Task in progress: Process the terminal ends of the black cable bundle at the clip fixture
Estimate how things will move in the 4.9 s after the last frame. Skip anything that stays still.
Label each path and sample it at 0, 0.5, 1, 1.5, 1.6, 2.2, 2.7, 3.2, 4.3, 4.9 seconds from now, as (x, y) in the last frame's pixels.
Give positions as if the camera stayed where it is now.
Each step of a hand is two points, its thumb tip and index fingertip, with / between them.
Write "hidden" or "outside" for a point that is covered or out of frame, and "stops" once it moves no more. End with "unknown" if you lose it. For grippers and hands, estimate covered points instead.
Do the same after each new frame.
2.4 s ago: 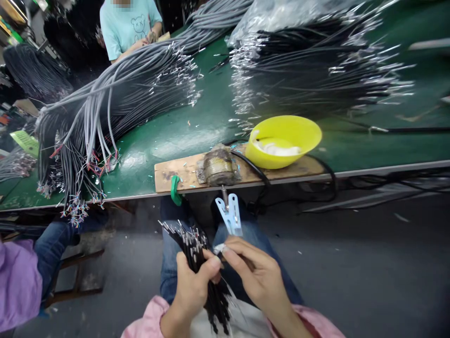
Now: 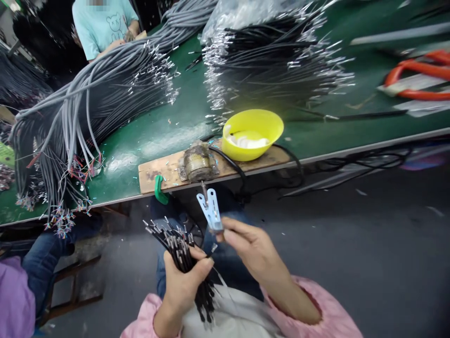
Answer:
black cable bundle: (184, 260) (189, 259) (187, 259) (186, 260) (186, 259) (187, 255) (181, 253) (176, 246) (178, 237) (181, 246)
left hand: (211, 257)/(202, 258) (215, 262)/(208, 276) (221, 259)/(213, 278) (209, 255)/(198, 256) (209, 254)/(199, 256) (218, 270)/(207, 278) (207, 246)/(195, 260) (210, 253)/(204, 255) (214, 233)/(213, 246) (206, 242)/(206, 242)
right hand: (213, 233)/(213, 241) (220, 236)/(228, 254) (220, 246)/(219, 240) (217, 245)/(213, 241) (216, 242)/(211, 241) (207, 251)/(222, 265) (207, 244)/(208, 251) (212, 237)/(213, 246) (207, 189)/(194, 203) (209, 227)/(215, 244)

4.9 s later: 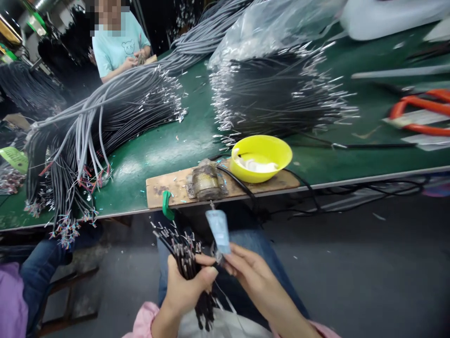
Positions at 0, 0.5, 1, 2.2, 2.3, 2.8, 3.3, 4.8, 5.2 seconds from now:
black cable bundle: (188, 267) (202, 292) (203, 294) (203, 294) (206, 297) (198, 286) (201, 288) (190, 270) (195, 280)
left hand: (215, 265)/(214, 264) (227, 295)/(214, 285) (224, 294)/(216, 285) (232, 303)/(209, 292) (233, 304)/(211, 294) (219, 282)/(206, 281) (219, 281)/(217, 290) (215, 272)/(203, 272) (215, 275)/(211, 283)
right hand: (218, 248)/(224, 268) (205, 278)/(214, 293) (218, 274)/(222, 295) (223, 272)/(242, 306) (222, 270)/(243, 306) (227, 268)/(220, 277) (227, 269)/(225, 294) (231, 269)/(216, 265) (221, 268)/(221, 278)

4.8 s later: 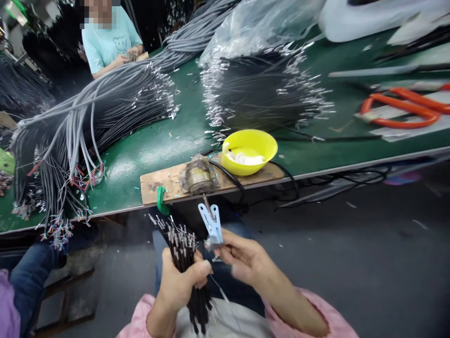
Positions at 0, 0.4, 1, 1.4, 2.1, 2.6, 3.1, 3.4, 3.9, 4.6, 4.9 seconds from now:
black cable bundle: (186, 262) (190, 271) (184, 263) (181, 252) (185, 261) (185, 266) (185, 270) (192, 276) (182, 266) (195, 271) (199, 271)
left hand: (209, 262)/(198, 263) (209, 265)/(206, 273) (225, 275)/(218, 274) (217, 251)/(212, 258) (207, 261)/(206, 256) unknown
right hand: (224, 257)/(210, 255) (214, 258)/(215, 267) (218, 218)/(211, 234) (209, 205)/(199, 215) (227, 233)/(235, 255) unknown

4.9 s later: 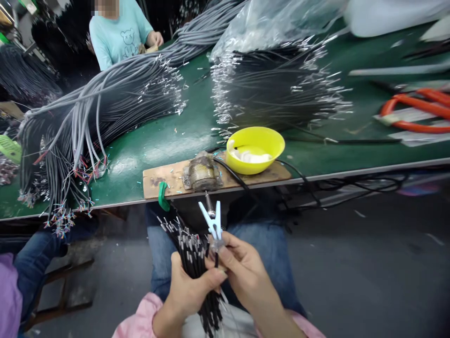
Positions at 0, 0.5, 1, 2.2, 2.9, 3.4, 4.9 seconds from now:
black cable bundle: (196, 266) (187, 257) (178, 250) (185, 263) (193, 261) (191, 253) (184, 244)
left hand: (225, 265)/(210, 276) (221, 264)/(211, 264) (212, 245)/(207, 251) (203, 255)/(197, 263) (220, 261)/(205, 270) (222, 260)/(220, 266) (223, 246)/(214, 254)
right hand: (217, 244)/(215, 255) (227, 252)/(217, 256) (213, 203)/(197, 211) (205, 243)/(204, 256) (211, 243)/(210, 251) (229, 254)/(218, 254) (220, 192)/(196, 212)

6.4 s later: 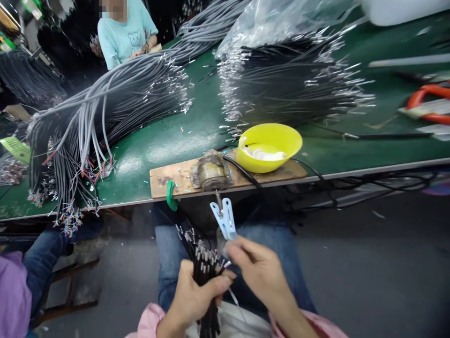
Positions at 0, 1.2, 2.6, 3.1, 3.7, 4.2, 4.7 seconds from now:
black cable bundle: (204, 273) (192, 271) (197, 277) (197, 276) (192, 261) (190, 249) (191, 256)
left hand: (230, 276)/(219, 283) (214, 266)/(207, 262) (236, 272)/(218, 298) (224, 276)/(217, 287) (229, 269)/(215, 267) (223, 248)/(214, 249) (220, 255)/(216, 262)
right hand: (223, 240)/(227, 256) (212, 250)/(218, 267) (219, 255)/(223, 273) (233, 262)/(229, 269) (231, 232)/(224, 241) (224, 195)/(211, 208) (225, 227)/(225, 242)

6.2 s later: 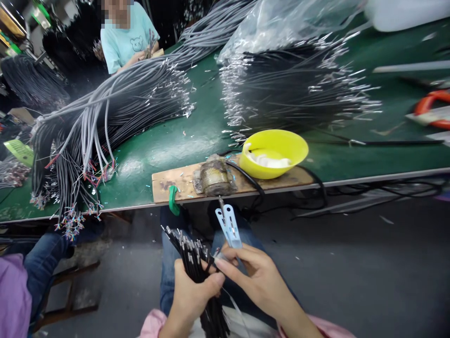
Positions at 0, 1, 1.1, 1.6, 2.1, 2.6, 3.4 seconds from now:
left hand: (224, 270)/(208, 274) (217, 269)/(218, 282) (217, 268)/(218, 282) (220, 269)/(210, 290) (220, 268)/(219, 285) (219, 260)/(212, 287) (216, 259)/(209, 278)
right hand: (214, 254)/(216, 272) (223, 254)/(216, 264) (225, 256)/(215, 260) (214, 259)/(216, 260) (215, 259)/(216, 253) (224, 262)/(224, 267) (211, 258)/(211, 255)

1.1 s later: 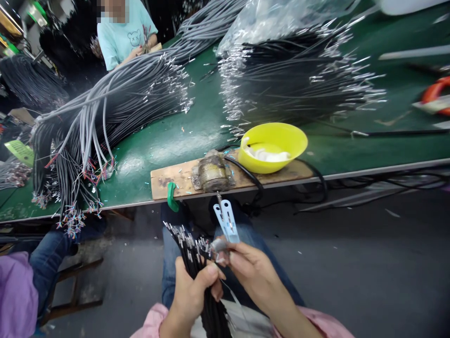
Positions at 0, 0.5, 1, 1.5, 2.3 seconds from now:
left hand: (215, 263)/(217, 277) (218, 264)/(209, 284) (217, 263)/(218, 279) (217, 255)/(210, 281) (214, 254)/(208, 273)
right hand: (222, 251)/(213, 255) (212, 254)/(215, 255) (213, 254)/(214, 248) (222, 257)/(221, 261) (209, 253)/(209, 251)

